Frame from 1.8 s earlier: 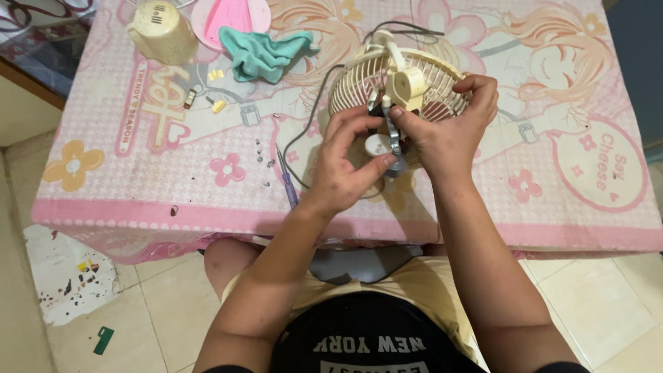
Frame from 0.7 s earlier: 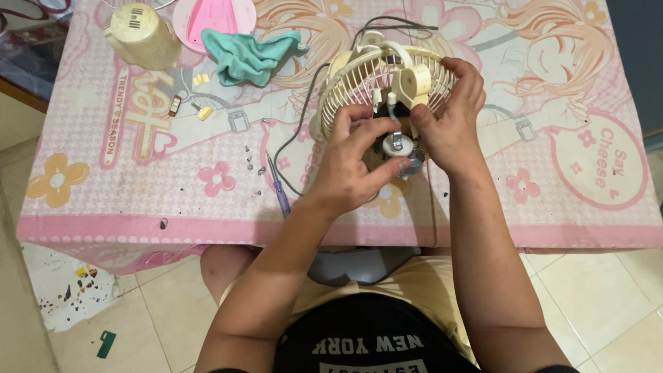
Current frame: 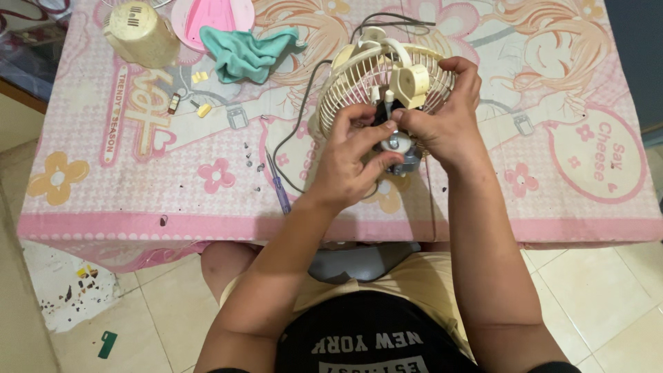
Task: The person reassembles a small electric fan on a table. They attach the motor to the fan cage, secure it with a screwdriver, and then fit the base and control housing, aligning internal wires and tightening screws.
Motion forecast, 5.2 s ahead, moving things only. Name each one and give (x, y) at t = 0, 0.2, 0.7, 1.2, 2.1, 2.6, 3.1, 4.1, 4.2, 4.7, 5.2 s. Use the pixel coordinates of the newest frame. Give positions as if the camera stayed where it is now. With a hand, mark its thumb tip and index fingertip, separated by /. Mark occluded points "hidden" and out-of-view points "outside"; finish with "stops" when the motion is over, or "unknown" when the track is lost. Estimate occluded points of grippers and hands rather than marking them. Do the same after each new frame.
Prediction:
left hand: (399, 161)/(393, 127) (400, 165)/(396, 129) (401, 168)/(393, 136) (406, 171)/(387, 130) (400, 181)/(407, 140) (404, 168)/(403, 132) (347, 156)/(345, 130) (269, 146)/(269, 141) (286, 151)/(288, 144) (327, 183)/(334, 169) (255, 158)/(256, 151)
right hand: (396, 116)/(445, 66) (399, 121)/(449, 72) (395, 132)/(465, 43) (398, 125)/(452, 57) (402, 127)/(449, 55) (405, 119)/(459, 53) (408, 112)/(463, 57) (414, 112)/(462, 58) (413, 111)/(462, 58) (410, 112)/(458, 59) (416, 105)/(456, 57)

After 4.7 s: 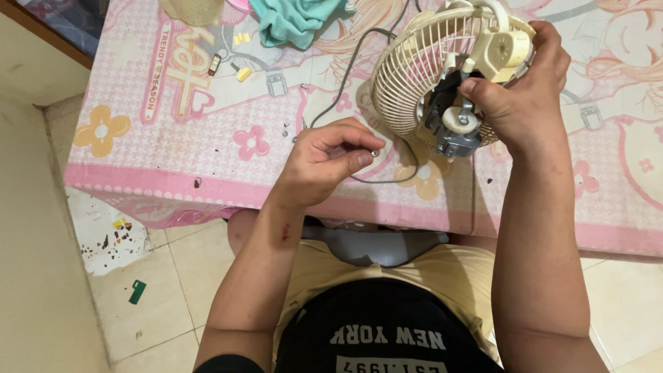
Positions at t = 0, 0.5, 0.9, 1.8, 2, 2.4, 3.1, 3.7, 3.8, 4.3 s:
small metal screw: hidden hidden (300, 137) (402, 152) (430, 131) (459, 118) hidden hidden hidden hidden
left hand: (368, 161)/(377, 146) (293, 128)/(294, 121) (290, 144)/(294, 139) (396, 159)/(403, 146) (424, 138)/(431, 124) (448, 129)/(454, 115) (437, 127)/(450, 119) (439, 135)/(449, 123) (446, 131)/(449, 123) (444, 132)/(439, 125)
right hand: (467, 89)/(533, 30) (477, 81)/(532, 27) (484, 82)/(538, 25) (452, 89)/(534, 26) (448, 94)/(526, 28) (440, 91)/(530, 24) (430, 95)/(524, 26) stops

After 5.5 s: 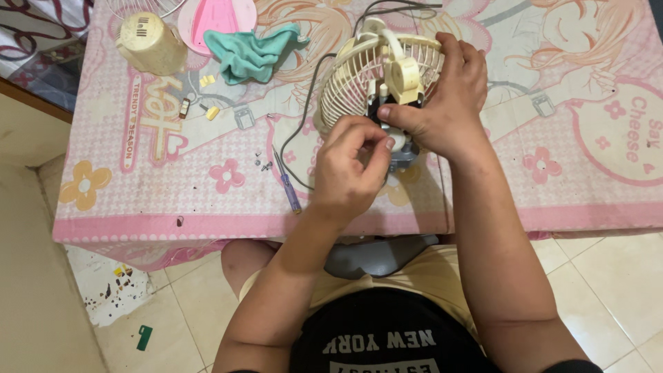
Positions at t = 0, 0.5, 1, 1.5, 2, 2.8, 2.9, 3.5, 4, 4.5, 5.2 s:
purple screwdriver: (286, 180) (286, 180) (286, 180) (286, 180) (286, 180) (286, 180) (286, 180) (286, 182) (278, 139) (322, 99) (342, 89)
left hand: (388, 141)/(383, 138) (380, 142)/(389, 128) (387, 140)/(381, 136) (389, 143)/(385, 138) (380, 141)/(381, 135) (379, 142)/(381, 136) (377, 144)/(381, 133) (304, 194)/(280, 183) (276, 150)/(268, 140) (309, 55)/(311, 69) (342, 41)/(332, 63)

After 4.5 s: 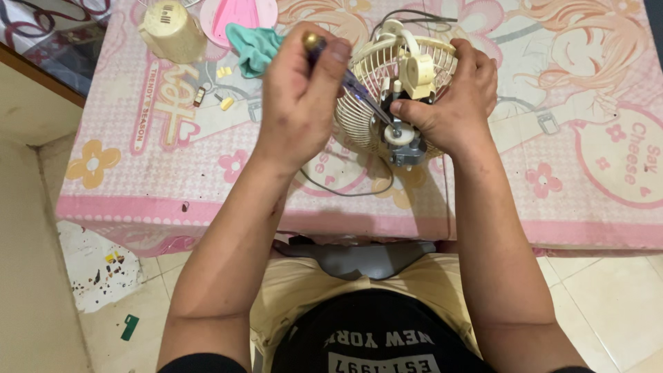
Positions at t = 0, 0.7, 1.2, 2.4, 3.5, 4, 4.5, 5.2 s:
purple screwdriver: (354, 86) (372, 80) (372, 76) (393, 70) (398, 72) (404, 71) (404, 73) (401, 76)
left hand: (343, 47)/(340, 63) (374, 38)/(360, 59) (377, 35)/(361, 55) (410, 30)/(385, 37) (394, 42)/outside (400, 29)/(415, 1) (407, 36)/(408, 11) (411, 28)/(407, 2)

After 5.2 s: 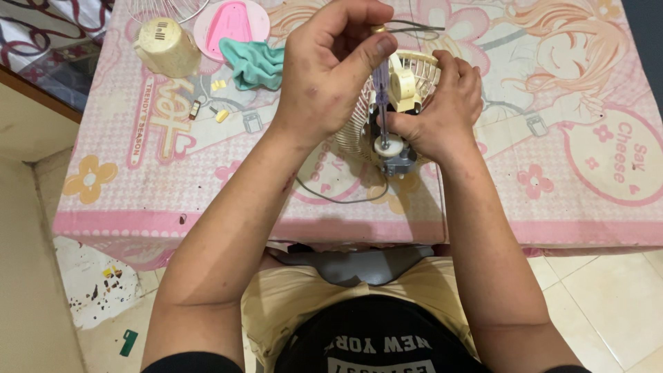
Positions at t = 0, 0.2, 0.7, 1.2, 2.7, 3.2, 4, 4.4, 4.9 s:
purple screwdriver: (381, 86) (385, 87) (384, 88) (385, 91) (377, 91) (377, 94) (382, 91) (388, 95) (381, 109)
left hand: (390, 40)/(386, 16) (384, 40)/(393, 18) (388, 45)/(394, 22) (387, 49)/(391, 32) (391, 50)/(378, 30) (391, 55)/(380, 32) (389, 45)/(388, 26) (398, 22)/(396, 32) (400, 12)/(401, 56)

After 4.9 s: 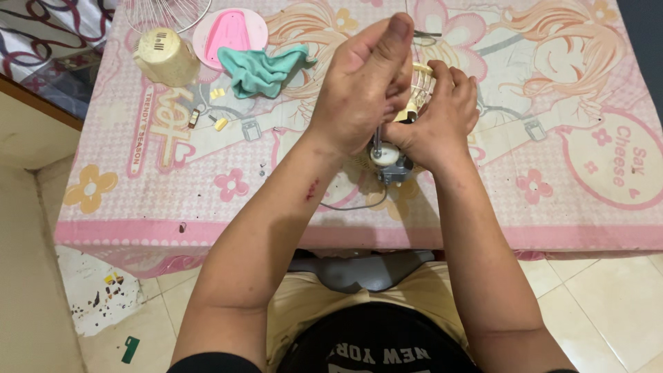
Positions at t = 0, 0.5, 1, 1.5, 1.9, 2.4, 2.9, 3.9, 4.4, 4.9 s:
purple screwdriver: (378, 119) (375, 111) (381, 117) (379, 104) (382, 108) (377, 117) (377, 95) (314, 149) (308, 161) hidden
small metal screw: (377, 154) (383, 148) (381, 152) (378, 154) (379, 155) (382, 155) (386, 144) (394, 155) stops
left hand: (395, 25)/(398, 67) (365, 23)/(378, 53) (390, 9)/(390, 57) (368, 14)/(389, 53) (388, 25)/(397, 69) (379, 28)/(379, 69) (371, 24)/(380, 46) (313, 153)/(318, 137) (306, 167)/(309, 149) (410, 126)/(427, 88)
right hand: (385, 130)/(439, 62) (384, 126)/(444, 62) (383, 128)/(439, 61) (379, 130)/(438, 62) (386, 128)/(437, 63) (381, 128)/(436, 59) (388, 120)/(445, 59) (389, 124)/(444, 56) (390, 135)/(426, 55) (397, 141)/(424, 60)

